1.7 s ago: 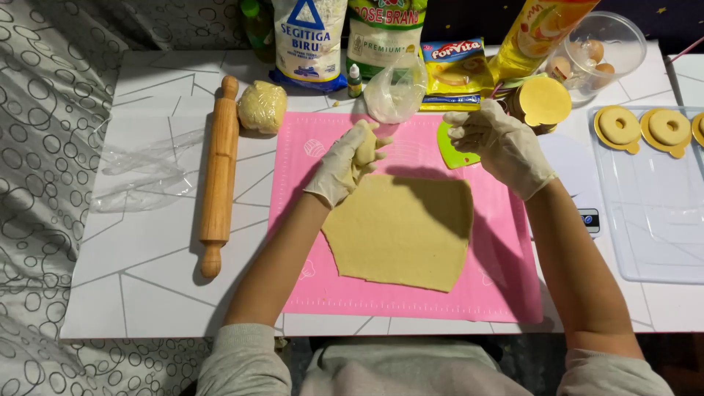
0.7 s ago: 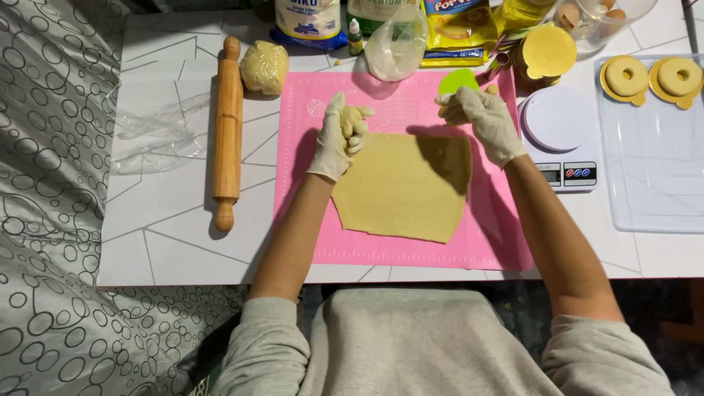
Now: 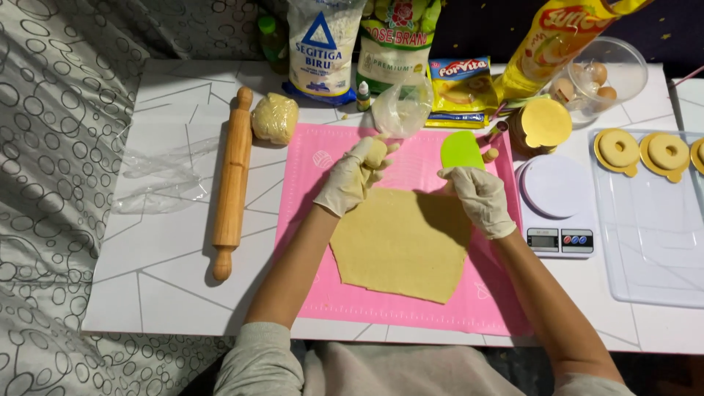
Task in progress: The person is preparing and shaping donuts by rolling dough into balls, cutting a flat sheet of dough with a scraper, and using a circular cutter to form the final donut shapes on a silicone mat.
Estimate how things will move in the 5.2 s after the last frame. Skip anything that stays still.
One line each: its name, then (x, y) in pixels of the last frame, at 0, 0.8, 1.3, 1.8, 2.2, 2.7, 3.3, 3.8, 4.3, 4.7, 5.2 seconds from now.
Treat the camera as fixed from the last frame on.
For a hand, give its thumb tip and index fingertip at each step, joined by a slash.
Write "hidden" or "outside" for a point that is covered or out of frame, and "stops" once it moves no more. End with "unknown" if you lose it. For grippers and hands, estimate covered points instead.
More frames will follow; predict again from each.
small piece of pale dough: (374, 153) (382, 157) (386, 175) (390, 180) (393, 185) (398, 174) (401, 176) (418, 180) (427, 158) (430, 143) (410, 139)
left hand: (378, 156)/(388, 134) (379, 131)/(401, 154) (386, 154)/(404, 176) (374, 162)/(408, 169) (394, 159)/(384, 192) (394, 156)/(393, 177) (399, 152)/(404, 172) (424, 173)/(425, 184) (403, 143)/(414, 163) (418, 142)/(417, 136) (412, 143)/(413, 120)
right hand: (450, 171)/(447, 186) (443, 134)/(431, 132) (434, 173)/(428, 180) (426, 177)/(420, 183) (423, 174)/(422, 186) (420, 176)/(423, 185) (409, 183)/(408, 179) (403, 177)/(428, 184) (438, 153)/(426, 169) (422, 136)/(417, 172) (423, 138)/(408, 157)

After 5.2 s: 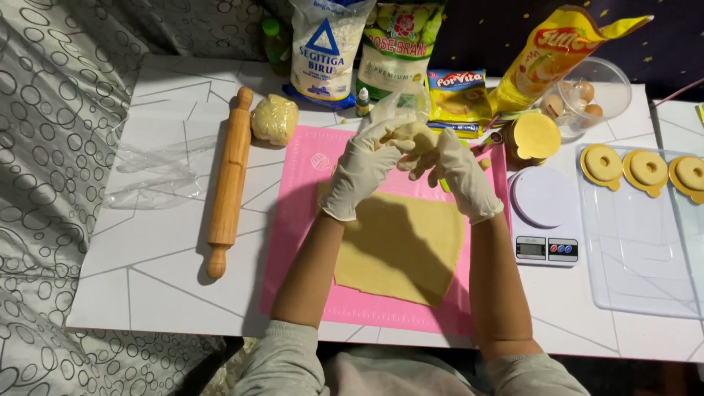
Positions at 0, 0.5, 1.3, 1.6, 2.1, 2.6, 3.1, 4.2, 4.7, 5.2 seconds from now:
small piece of pale dough: (411, 137) (418, 133) (417, 135) (406, 125) (425, 141) (421, 144) (431, 129) (391, 138) (376, 147) (375, 139)
left hand: (413, 142)/(415, 119) (416, 137)/(412, 124) (412, 125)/(410, 117) (413, 123)/(404, 112) (418, 142)/(416, 138) (401, 133)/(406, 133) (417, 130)/(417, 131) (390, 112)/(401, 106) (368, 108)/(394, 117) (361, 108)/(382, 117)
right hand: (424, 137)/(408, 156) (431, 137)/(434, 116) (415, 145)/(426, 122) (411, 139)/(420, 105) (396, 156)/(435, 87) (402, 159)/(414, 119) (436, 121)/(436, 101) (425, 96)/(419, 117) (467, 100)/(453, 96) (457, 117)/(436, 112)

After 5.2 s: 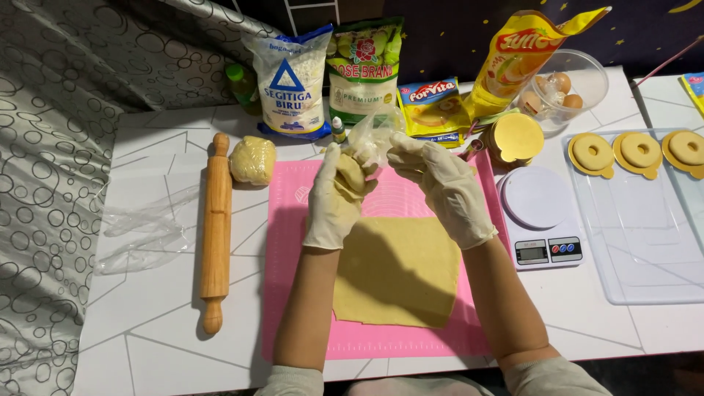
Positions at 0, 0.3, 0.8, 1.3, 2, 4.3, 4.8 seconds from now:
small piece of pale dough: (350, 174) (358, 169) (385, 166) (433, 159) (397, 194) (398, 233) (406, 231)
left hand: (331, 146)/(353, 151) (347, 144)/(364, 140) (360, 152)/(377, 139) (347, 145)/(369, 131) (371, 171)/(388, 152) (388, 203)/(362, 164) (388, 194)/(383, 168)
right hand: (423, 148)/(402, 144) (406, 158)/(395, 142) (375, 177)/(378, 133) (449, 123)/(418, 154) (382, 165)/(384, 135) (422, 195)/(410, 160) (426, 174)/(413, 143)

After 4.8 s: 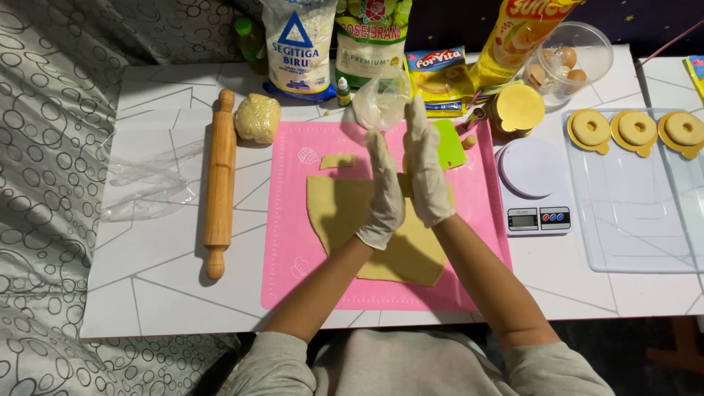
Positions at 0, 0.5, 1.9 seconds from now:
left hand: (389, 151)/(386, 123) (380, 156)/(373, 124) (378, 151)/(365, 120)
right hand: (427, 127)/(416, 100) (428, 131)/(415, 102) (410, 143)/(400, 118)

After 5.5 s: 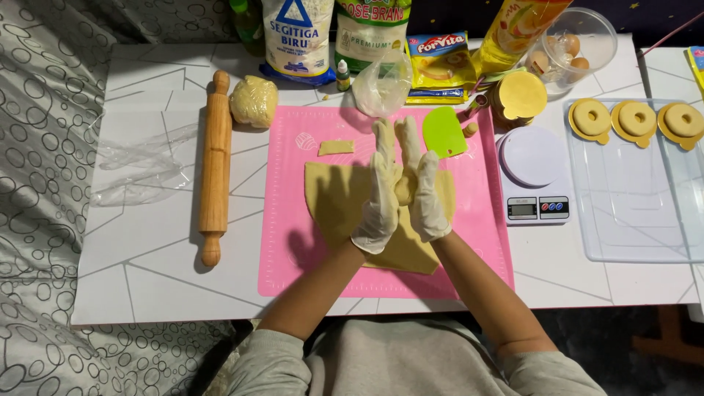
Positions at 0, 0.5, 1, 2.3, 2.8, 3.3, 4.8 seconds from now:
left hand: (390, 169)/(382, 144) (398, 183)/(387, 164) (414, 188)/(405, 165) (395, 176)/(384, 149) (387, 161)/(381, 136) (382, 169)/(388, 141) (413, 211)/(420, 184)
right hand: (395, 162)/(407, 121) (430, 141)/(406, 108) (433, 121)/(418, 110) (431, 138)/(412, 111) (438, 165)/(404, 137) (428, 141)/(413, 112) (429, 151)/(382, 148)

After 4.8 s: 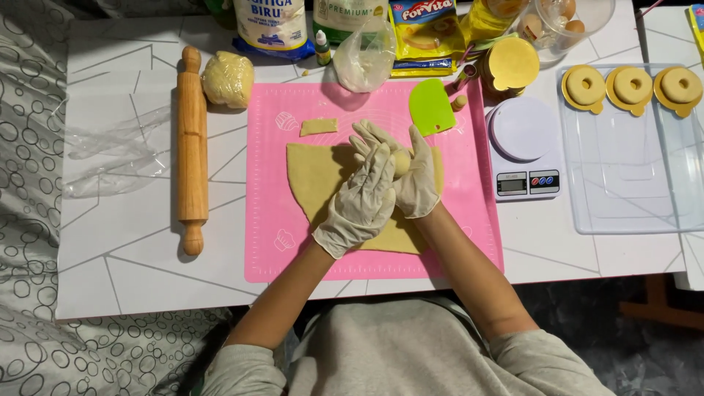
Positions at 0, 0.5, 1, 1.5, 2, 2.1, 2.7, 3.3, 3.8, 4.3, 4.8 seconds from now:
small piece of pale dough: (399, 163) (405, 166) (405, 164) (409, 162) (409, 166) (404, 166) (375, 153) (381, 129) (363, 105) (336, 88) (359, 105)
round gold cardboard base: (513, 62) (513, 62) (513, 62) (513, 62) (513, 62) (513, 62) (513, 62) (513, 62) (511, 58) (511, 42) (359, 117)
left hand: (398, 190)/(404, 162) (407, 197)/(409, 166) (379, 189)/(383, 161) (414, 203)/(416, 173) (400, 185)/(406, 161) (389, 178)/(393, 156) (379, 147)/(376, 142) (383, 118)/(380, 112) (344, 112)/(348, 92) (325, 79)/(328, 70) (355, 88)/(350, 80)
right hand: (414, 126)/(365, 125) (420, 126)/(367, 124) (430, 122)/(371, 121) (433, 130)/(375, 118) (430, 136)/(370, 122) (433, 156)/(371, 115) (404, 132)/(387, 130) (386, 104)/(385, 112) (486, 92)/(506, 59) (522, 61)/(519, 38) (382, 108)/(377, 101)

